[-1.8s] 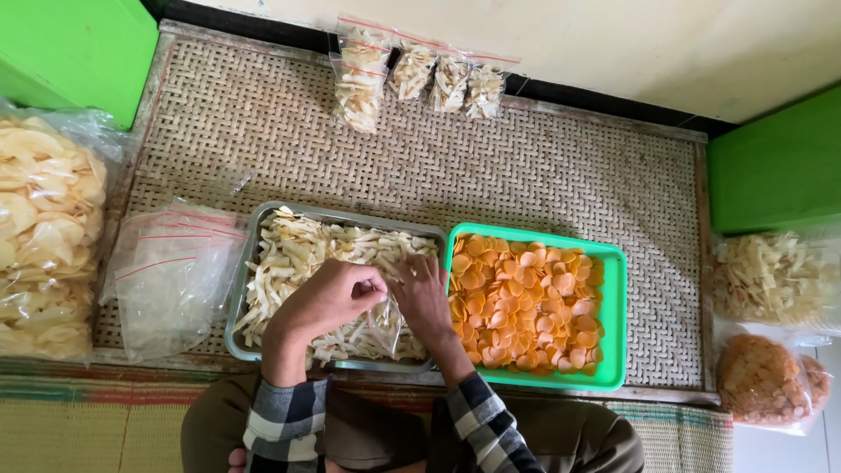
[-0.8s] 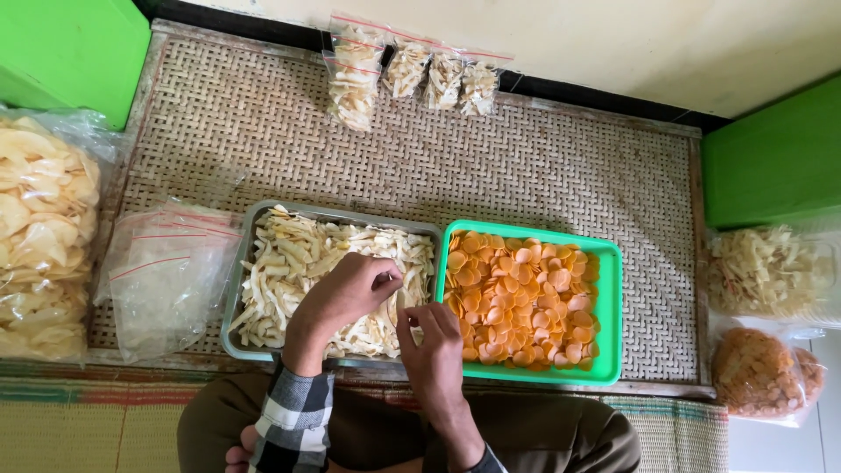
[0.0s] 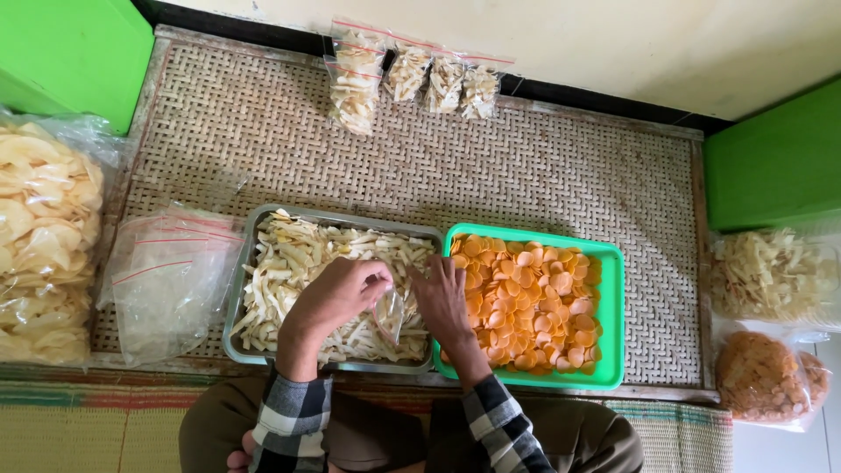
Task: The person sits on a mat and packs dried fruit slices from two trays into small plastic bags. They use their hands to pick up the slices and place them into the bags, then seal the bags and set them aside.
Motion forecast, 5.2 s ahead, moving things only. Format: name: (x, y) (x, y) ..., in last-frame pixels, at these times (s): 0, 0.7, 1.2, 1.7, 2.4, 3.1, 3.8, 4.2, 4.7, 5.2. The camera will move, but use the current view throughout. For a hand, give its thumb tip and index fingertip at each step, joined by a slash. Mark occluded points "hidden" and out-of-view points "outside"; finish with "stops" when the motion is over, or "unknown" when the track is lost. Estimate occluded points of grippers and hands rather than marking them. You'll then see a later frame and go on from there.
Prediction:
small clear zip bag with red seal: (389, 315) (399, 312) (395, 312) (385, 320) (379, 314) (403, 312) (384, 321) (357, 312) (368, 319) (391, 320)
left hand: (386, 289)/(389, 292) (400, 292)/(400, 288) (399, 294)/(397, 298) (382, 295)/(385, 300) (373, 291)/(380, 288) (401, 294)/(400, 294) (382, 299)/(384, 307) (351, 287)/(361, 289) (364, 296)/(371, 299) (393, 296)/(391, 303)
right hand: (416, 284)/(410, 272) (415, 320)/(412, 318) (403, 314)/(404, 317) (422, 282)/(424, 268) (385, 277)/(390, 267) (414, 325)/(414, 327) (418, 305)/(424, 293) (387, 284)/(389, 271) (378, 280)/(383, 268) (416, 278)/(417, 271)

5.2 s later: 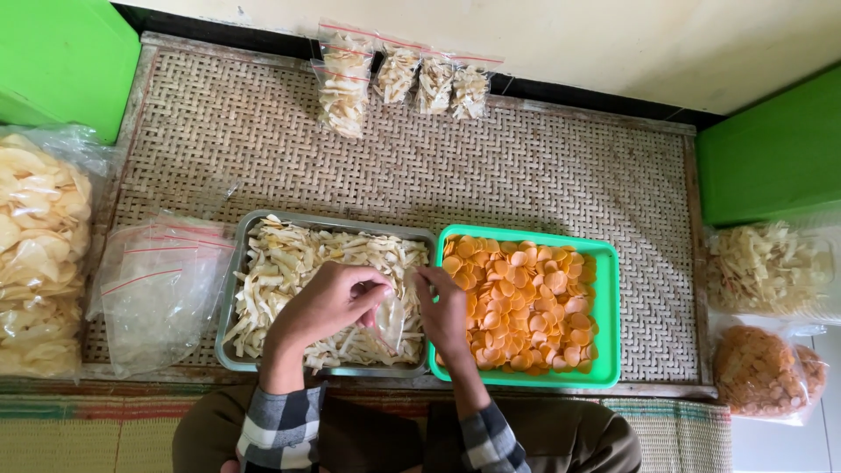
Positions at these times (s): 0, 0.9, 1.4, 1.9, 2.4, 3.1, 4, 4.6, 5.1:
small clear zip bag with red seal: (389, 319) (383, 322) (365, 329) (388, 311) (400, 308) (359, 320) (413, 313) (411, 309) (380, 324)
left hand: (390, 296)/(389, 302) (383, 295)/(385, 300) (357, 303)/(355, 309) (382, 286)/(380, 295) (402, 295)/(403, 293) (355, 298)/(364, 300) (413, 294)/(422, 290) (416, 294)/(420, 292) (380, 294)/(389, 296)
right hand: (414, 277)/(414, 270) (432, 292)/(437, 283) (390, 290)/(389, 271) (433, 295)/(434, 291) (392, 322)/(395, 315) (390, 297)/(387, 283) (442, 322)/(443, 331) (404, 320)/(410, 313) (411, 289)/(406, 273)

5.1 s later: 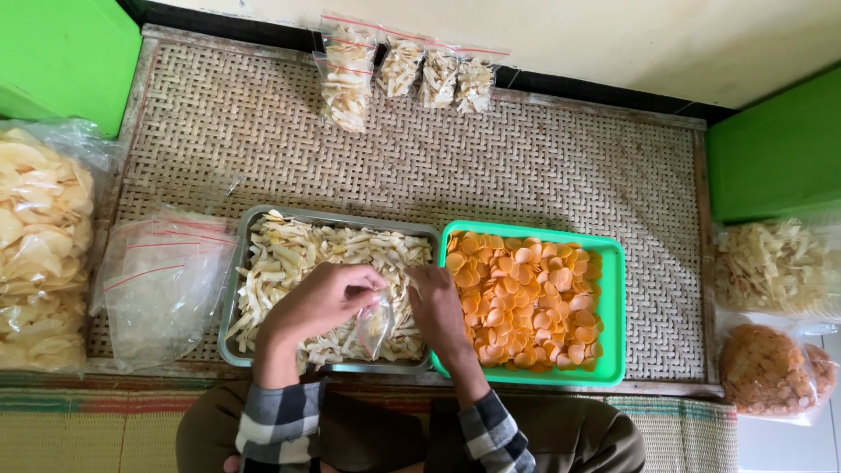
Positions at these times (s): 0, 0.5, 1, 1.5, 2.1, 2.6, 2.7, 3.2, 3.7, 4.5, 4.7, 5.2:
small clear zip bag with red seal: (374, 325) (346, 282) (350, 283) (356, 286) (385, 296) (416, 308) (415, 308) (406, 304) (377, 286) (375, 279) (378, 282) (406, 303)
left hand: (375, 294)/(385, 296) (329, 261)/(337, 253) (332, 260)/(343, 251) (344, 263)/(353, 255) (382, 277)/(388, 276) (421, 291)/(425, 290) (417, 287)/(419, 296) (406, 279)/(403, 289) (372, 267)/(377, 268) (367, 253)/(373, 249) (370, 260)/(377, 256) (407, 282)/(412, 279)
right hand: (409, 288)/(403, 272) (372, 295)/(375, 277) (380, 295)/(378, 291) (405, 295)/(405, 293) (407, 308)/(407, 306) (437, 328)/(434, 334) (428, 324)/(429, 338) (411, 313)/(422, 327) (403, 316)/(402, 303) (389, 309)/(396, 301) (405, 305)/(403, 301) (456, 300)/(451, 298)

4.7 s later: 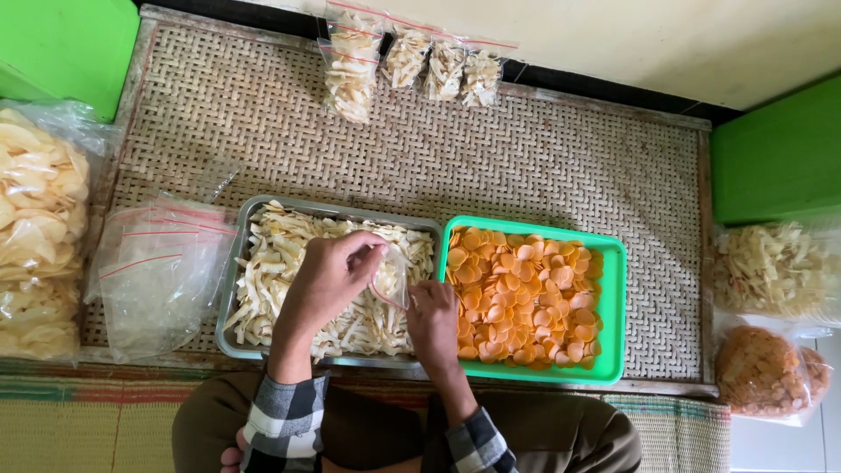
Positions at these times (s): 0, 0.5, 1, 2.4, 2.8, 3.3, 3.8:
small clear zip bag with red seal: (390, 277) (416, 298) (407, 292) (403, 298) stops
left hand: (382, 254)/(389, 250) (417, 277)/(422, 275) (405, 273)/(408, 273) (402, 284)/(397, 287) (406, 281)/(405, 281) stops
right hand: (411, 299)/(409, 296) (467, 296)/(461, 294) (404, 299)/(415, 292) (441, 294)/(436, 293) (409, 310)/(407, 290) (413, 303)/(406, 282) (412, 307)/(395, 297)

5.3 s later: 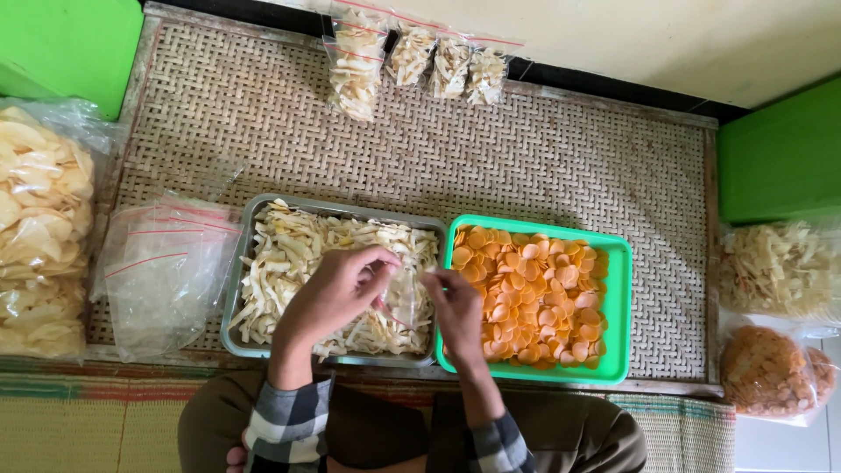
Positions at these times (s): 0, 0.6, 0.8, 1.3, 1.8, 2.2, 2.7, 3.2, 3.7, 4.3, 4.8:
small clear zip bag with red seal: (402, 294) (399, 311) (380, 311) (375, 320) (377, 314) (397, 306) (387, 310) (383, 319) (383, 318) (387, 318) (411, 307)
left hand: (388, 280)/(398, 274) (395, 293)/(400, 296) (375, 293)/(373, 294) (376, 295)/(371, 292) (377, 291)/(374, 290) (399, 285)/(400, 280) (389, 284)/(390, 287) (383, 297)/(382, 300) (382, 299)/(378, 303) (389, 296)/(384, 302) (418, 288)/(415, 296)
right hand: (421, 277)/(420, 277) (426, 299)/(433, 296) (426, 283)/(426, 268) (395, 280)/(397, 273) (409, 269)/(407, 266) (419, 311)/(423, 300) (432, 284)/(437, 276) (398, 257)/(395, 243) (389, 253)/(395, 250) (418, 287)/(419, 283) (426, 327)/(426, 328)

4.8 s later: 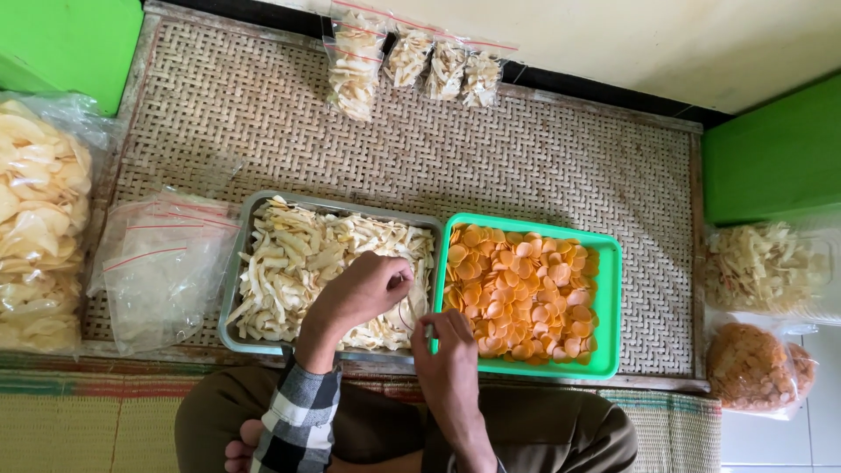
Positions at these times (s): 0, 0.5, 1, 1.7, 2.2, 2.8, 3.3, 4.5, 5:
small clear zip bag with red seal: (405, 306) (403, 302) (387, 309) (385, 294) (384, 294) (381, 293) (387, 289) (399, 296) (400, 300)
left hand: (412, 287)/(409, 294) (400, 287)/(403, 295) (388, 287)/(391, 289) (389, 268)/(389, 273) (385, 265)/(386, 271) (380, 266)/(385, 264) (387, 268)/(389, 266) (398, 270)/(397, 279) (400, 277)/(402, 277)
right hand: (420, 325)/(420, 327) (401, 325)/(398, 318) (393, 357)/(391, 317) (420, 282)/(423, 266) (420, 277)/(420, 267) (425, 271)/(426, 264) (443, 288)/(447, 286) (421, 305)/(424, 294) (414, 305)/(419, 308)

